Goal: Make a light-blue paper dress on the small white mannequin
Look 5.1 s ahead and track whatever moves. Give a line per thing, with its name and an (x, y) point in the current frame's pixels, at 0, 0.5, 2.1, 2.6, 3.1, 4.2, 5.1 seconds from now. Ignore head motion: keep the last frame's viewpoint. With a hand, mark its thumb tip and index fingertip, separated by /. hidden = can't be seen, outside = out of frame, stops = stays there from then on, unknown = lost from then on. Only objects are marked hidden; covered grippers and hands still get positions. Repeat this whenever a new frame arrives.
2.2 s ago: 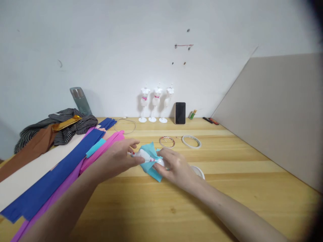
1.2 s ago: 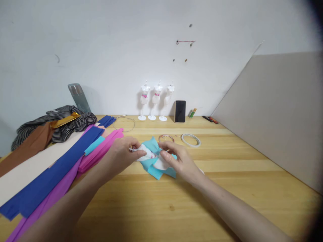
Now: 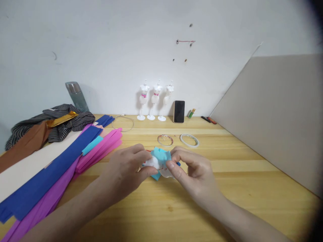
small white mannequin on a stand: (158, 166) (156, 166) (176, 164) (177, 155) (171, 156) (165, 155) (152, 153)
light-blue paper strip: (161, 156) (155, 158) (155, 165) (162, 169) (173, 168) (152, 168) (157, 160)
left hand: (150, 166)/(149, 166) (150, 160)/(144, 164) (155, 161)/(156, 163) (155, 144)/(153, 143) (157, 144)/(152, 148) (161, 143)/(151, 144) (155, 135)/(151, 139)
right hand: (167, 161)/(173, 174) (157, 167)/(157, 163) (166, 155)/(158, 134) (182, 148)/(166, 120) (174, 148)/(156, 124) (161, 141)/(154, 131) (157, 144)/(158, 130)

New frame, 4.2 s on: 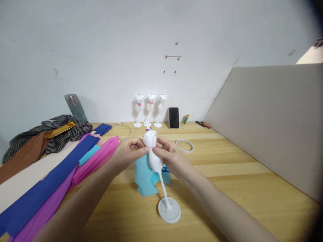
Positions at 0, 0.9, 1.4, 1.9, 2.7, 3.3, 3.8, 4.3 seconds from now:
small white mannequin on a stand: (156, 162) (144, 161) (147, 158) (143, 162) (145, 164) (148, 153) (149, 160) (146, 155)
light-blue paper strip: (144, 175) (150, 167) (156, 154) (152, 153) (157, 159) (165, 162) (165, 159) (161, 158)
left hand: (152, 150)/(144, 151) (148, 143)/(145, 146) (153, 147)/(152, 152) (149, 147)/(152, 152) (152, 146)/(161, 152) (151, 142)/(152, 148) (153, 145)/(153, 150) (158, 151)/(152, 151)
right hand: (152, 149)/(146, 139) (149, 151)/(151, 138) (154, 153)/(154, 132) (161, 148)/(160, 130) (158, 148)/(159, 147) (162, 150)/(164, 154) (162, 146)/(169, 145) (159, 146)/(160, 139)

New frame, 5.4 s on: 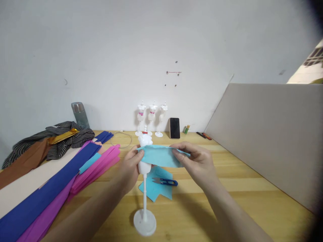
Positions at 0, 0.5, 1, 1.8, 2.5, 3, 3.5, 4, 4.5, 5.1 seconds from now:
small white mannequin on a stand: (145, 167) (141, 178) (153, 181) stops
light-blue paper strip: (159, 157) (152, 163) (153, 163) (154, 153) (152, 165) (151, 173) (154, 171) (152, 169) stops
left hand: (146, 149)/(150, 148) (147, 162)/(147, 164) unknown
right hand: (174, 151)/(170, 151) (161, 156)/(159, 159) (161, 155)/(160, 160) (168, 148)/(165, 144) (167, 151)/(165, 157) (162, 156)/(156, 158) (156, 160)/(155, 163) (156, 162)/(154, 158) (157, 159)/(156, 160) (157, 157)/(158, 158)

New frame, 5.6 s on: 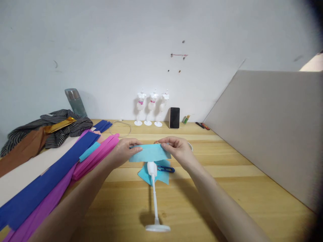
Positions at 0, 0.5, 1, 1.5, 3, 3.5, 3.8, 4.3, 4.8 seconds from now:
light-blue paper strip: (150, 153) (150, 146) (150, 146) (150, 146) (152, 145) (153, 147) (153, 147) (154, 151) (154, 158)
left hand: (141, 148)/(143, 148) (139, 145)/(138, 140) (137, 145)/(132, 143) (136, 146)/(136, 140) (137, 144)/(133, 142) (136, 145)/(133, 143) (136, 145)/(133, 144) (134, 147)/(132, 149) (137, 151)/(134, 152)
right hand: (160, 144)/(159, 144) (166, 140)/(161, 138) (165, 140)/(167, 144) (167, 139)/(170, 142) (169, 139)/(172, 142) (170, 140)/(172, 143) (174, 141)/(172, 143) (175, 141)/(173, 143) (172, 146)/(168, 146)

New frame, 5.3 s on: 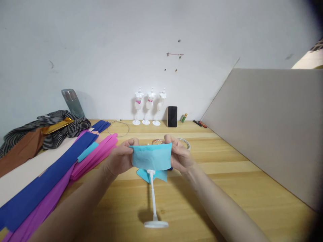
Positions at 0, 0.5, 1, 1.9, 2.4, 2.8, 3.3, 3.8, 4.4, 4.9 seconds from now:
light-blue paper strip: (152, 157) (149, 154) (154, 162) (153, 162) (151, 169) (151, 167) (153, 172) (153, 175) (154, 177) (166, 151)
left hand: (134, 151)/(131, 150) (130, 148)/(127, 149) (133, 156)/(130, 156) (135, 158)/(133, 158) (142, 164)/(140, 164) (145, 160)/(144, 159) (149, 166)/(141, 157) (148, 171)/(140, 159) (148, 173)/(140, 162) (150, 166)/(143, 169)
right hand: (172, 145)/(170, 147) (170, 143)/(168, 146) (174, 148)/(172, 151) (168, 146)/(166, 147) (153, 155)/(151, 155) (148, 156)/(149, 154) (145, 164)/(147, 160) (143, 168)/(140, 160) (145, 169)/(146, 168) (168, 141)/(170, 143)

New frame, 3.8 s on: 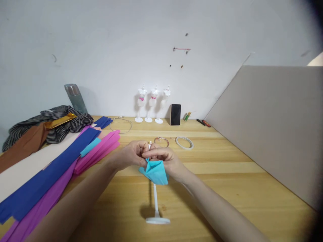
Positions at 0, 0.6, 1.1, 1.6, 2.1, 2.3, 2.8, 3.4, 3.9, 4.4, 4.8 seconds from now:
small white mannequin on a stand: (154, 186) (154, 186) (154, 166) (150, 160) (147, 147) (151, 150) (151, 149) (150, 145) (148, 145) (150, 149) (149, 153)
light-blue paper strip: (157, 172) (157, 175) (170, 148) (171, 146) (181, 145) (175, 152) (176, 161) (161, 157) (160, 157) (160, 159) (162, 168)
left hand: (152, 168)/(143, 156) (152, 170)/(143, 158) (153, 163)/(145, 166) (153, 159)/(148, 161) (152, 144)/(150, 146) (153, 145)/(153, 150) (153, 143)/(152, 139) (158, 146)/(155, 142) (157, 146)/(154, 141) (150, 140)/(153, 144) (151, 141)/(159, 140)
right hand: (146, 165)/(144, 157) (149, 166)/(149, 165) (173, 138)/(174, 140) (174, 137)/(175, 138) (183, 135)/(181, 135) (177, 139)/(175, 139) (179, 146)/(177, 146) (166, 146)/(164, 146) (162, 145)/(159, 148) (162, 146)/(158, 149) (164, 153)/(158, 158)

